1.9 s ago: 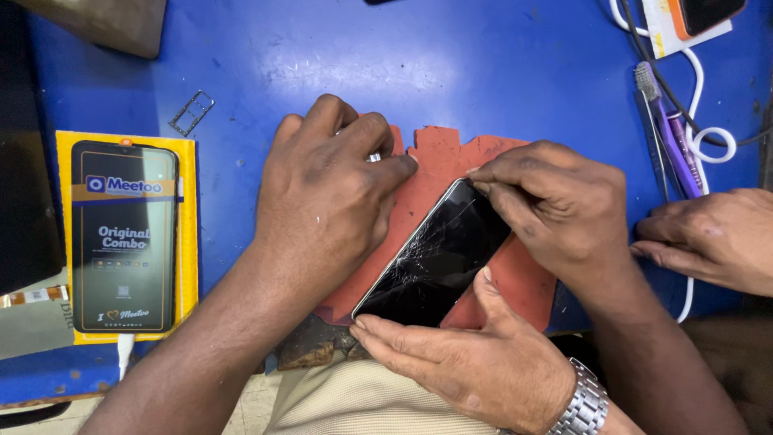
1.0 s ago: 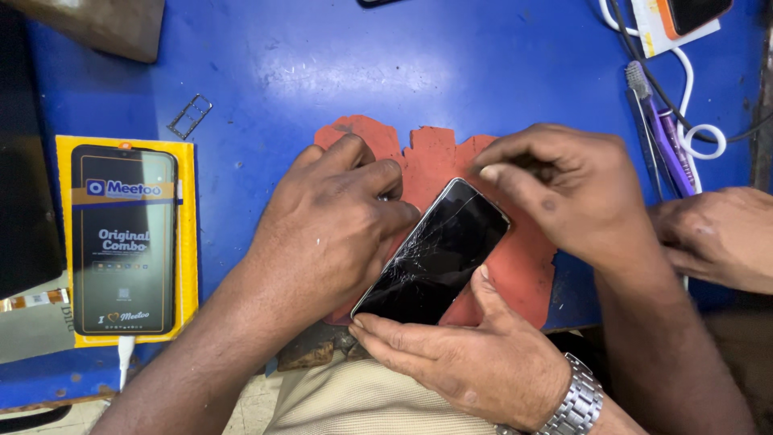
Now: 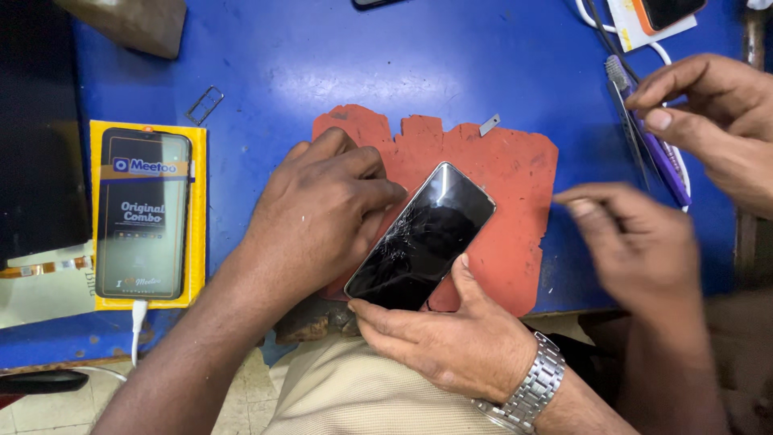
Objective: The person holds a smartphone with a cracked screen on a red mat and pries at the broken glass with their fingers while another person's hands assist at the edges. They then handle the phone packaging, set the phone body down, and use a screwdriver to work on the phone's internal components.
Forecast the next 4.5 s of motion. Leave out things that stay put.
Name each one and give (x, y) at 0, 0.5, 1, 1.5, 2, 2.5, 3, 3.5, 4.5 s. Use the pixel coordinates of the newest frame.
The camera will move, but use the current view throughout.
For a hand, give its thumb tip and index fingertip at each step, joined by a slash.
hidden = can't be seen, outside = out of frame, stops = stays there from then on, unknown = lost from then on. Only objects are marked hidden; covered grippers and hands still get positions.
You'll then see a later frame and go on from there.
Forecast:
small spool of cutting wire: hidden hidden (375, 160) (341, 192) (377, 180) (338, 216) (383, 184) (331, 227) (359, 171)
left hand: (384, 211)/(396, 199) (384, 213)/(388, 199) (408, 193)/(409, 178) (367, 223)/(382, 192) (403, 211)/(412, 187) (364, 243)/(377, 216) (400, 216)/(418, 183) (359, 249)/(374, 216) (387, 204)/(397, 182)
right hand: (434, 331)/(377, 302) (421, 330)/(372, 302) (415, 336)/(375, 306) (418, 333)/(375, 307) (458, 301)/(370, 302) (402, 343)/(370, 307) (441, 316)/(368, 308) (412, 338)/(373, 310) (438, 311)/(368, 307)

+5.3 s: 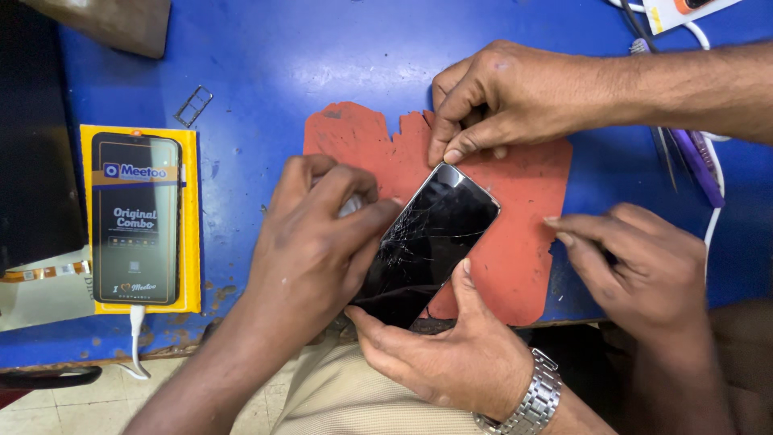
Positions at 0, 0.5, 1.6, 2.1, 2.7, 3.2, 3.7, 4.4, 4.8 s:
small spool of cutting wire: (350, 207) (366, 203) (298, 75) (333, 110) (286, 147) (239, 189) (284, 120) (290, 153) (274, 200)
left hand: (374, 233)/(394, 206) (389, 233)/(408, 200) (332, 124)/(354, 112) (361, 163)/(389, 150) (322, 190)/(348, 168) (275, 211)/(304, 188) (333, 161)/(363, 137) (327, 188)/(354, 168) (311, 234)/(340, 207)
right hand: (410, 343)/(373, 309) (454, 311)/(369, 310) (456, 305)/(371, 303) (456, 310)/(375, 307) (476, 285)/(366, 309) (480, 292)/(366, 313) (427, 318)/(366, 304) (441, 323)/(376, 309) (413, 340)/(376, 307)

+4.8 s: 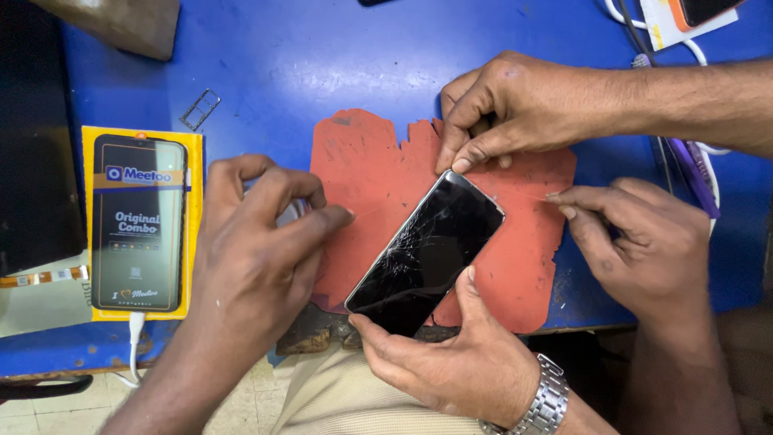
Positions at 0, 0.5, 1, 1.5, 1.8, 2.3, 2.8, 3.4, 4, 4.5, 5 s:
small spool of cutting wire: (278, 205) (313, 236) (347, 207) (322, 247) (269, 243) (289, 125) (340, 117) (296, 127) (249, 205) (304, 213) (327, 240)
left hand: (314, 239)/(344, 213) (364, 265)/(373, 240) (380, 241)/(408, 214) (355, 286)/(386, 247) (308, 284)/(333, 241) (327, 184)/(357, 158) (386, 173)/(394, 154) (343, 189)/(366, 164) (297, 247)/(323, 213) (343, 255)/(367, 221) (361, 281)/(387, 243)
right hand: (413, 347)/(376, 314) (418, 347)/(380, 316) (468, 305)/(366, 317) (470, 297)/(376, 319) (477, 292)/(375, 321) (482, 294)/(373, 315) (484, 291)/(369, 317) (459, 306)/(364, 316) (474, 278)/(358, 316) (414, 347)/(373, 314) (423, 345)/(379, 318)

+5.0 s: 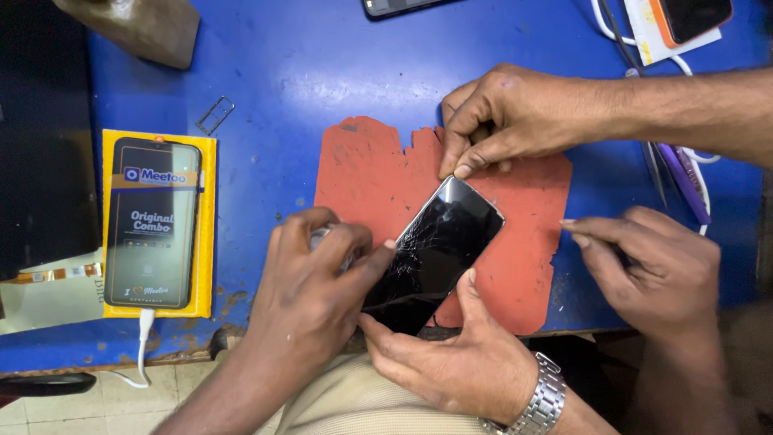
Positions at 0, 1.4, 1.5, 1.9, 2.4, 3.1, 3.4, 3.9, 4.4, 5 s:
small spool of cutting wire: (331, 244) (315, 132) (333, 132) (352, 119) (316, 127) (250, 166) (208, 209) (245, 223) (338, 198) (262, 282)
thin cutting wire: hidden hidden hidden hidden hidden hidden (332, 208) (352, 216) hidden hidden
left hand: (364, 285)/(390, 247) (356, 184)/(375, 165) (372, 188)/(385, 170) (393, 175)/(396, 161) (352, 176)/(377, 158) (296, 199)/(330, 174) (247, 243)/(283, 210) (287, 246)/(314, 217) (382, 239)/(394, 213) (297, 304)/(319, 267)
right hand: (424, 351)/(380, 323) (411, 351)/(381, 315) (415, 345)/(380, 314) (477, 291)/(371, 321) (474, 289)/(368, 320) (473, 291)/(368, 324) (475, 293)/(370, 324) (477, 285)/(368, 322) (484, 303)/(372, 325) (435, 331)/(380, 312)

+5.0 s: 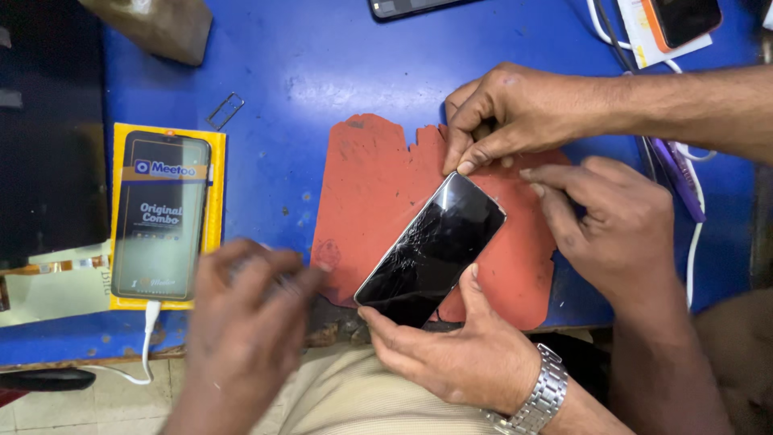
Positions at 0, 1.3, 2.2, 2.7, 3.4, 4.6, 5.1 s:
small spool of cutting wire: (266, 278) (391, 90) hidden hidden hidden hidden hidden
thin cutting wire: hidden (538, 218) hidden hidden hidden (369, 217) (377, 217)
left hand: (300, 301)/(323, 263) (419, 150)/(432, 135) (390, 196)/(398, 175) (407, 191)/(411, 173) (374, 200)/(395, 174) (313, 261)/(342, 215) (357, 251)/(377, 211)
right hand: (436, 330)/(382, 311) (466, 314)/(382, 307) (434, 333)/(384, 309) (410, 355)/(384, 316) (407, 354)/(380, 315) (404, 362)/(378, 320) (410, 355)/(377, 320)

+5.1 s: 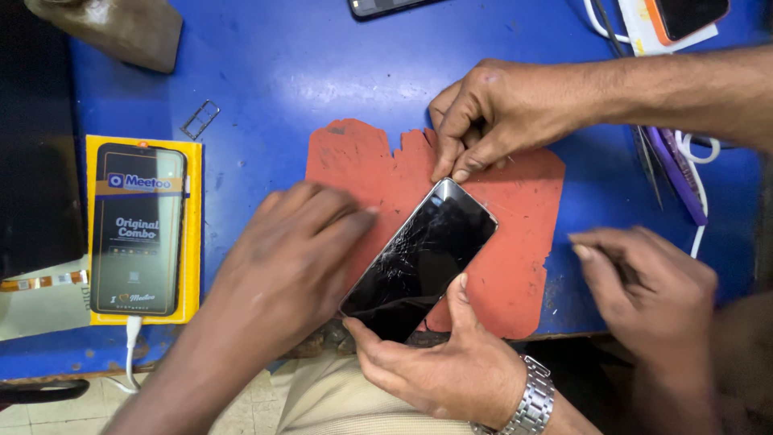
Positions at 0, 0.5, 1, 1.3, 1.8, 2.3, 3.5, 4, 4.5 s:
thin cutting wire: (367, 222) (375, 222) (598, 232) hidden hidden hidden hidden (534, 186) hidden
left hand: (345, 258)/(364, 217) (313, 281)/(339, 237) (379, 251)/(399, 215) (325, 312)/(350, 259) (322, 296)/(340, 248) (390, 272)/(403, 216) (347, 276)/(361, 238) (315, 297)/(336, 252) (253, 339)/(284, 294)
right hand: (404, 359)/(370, 324) (399, 358)/(370, 319) (417, 353)/(376, 325) (427, 332)/(375, 320) (418, 350)/(379, 323) (452, 307)/(373, 325) (391, 367)/(372, 336) (411, 351)/(360, 330) (449, 320)/(356, 330)

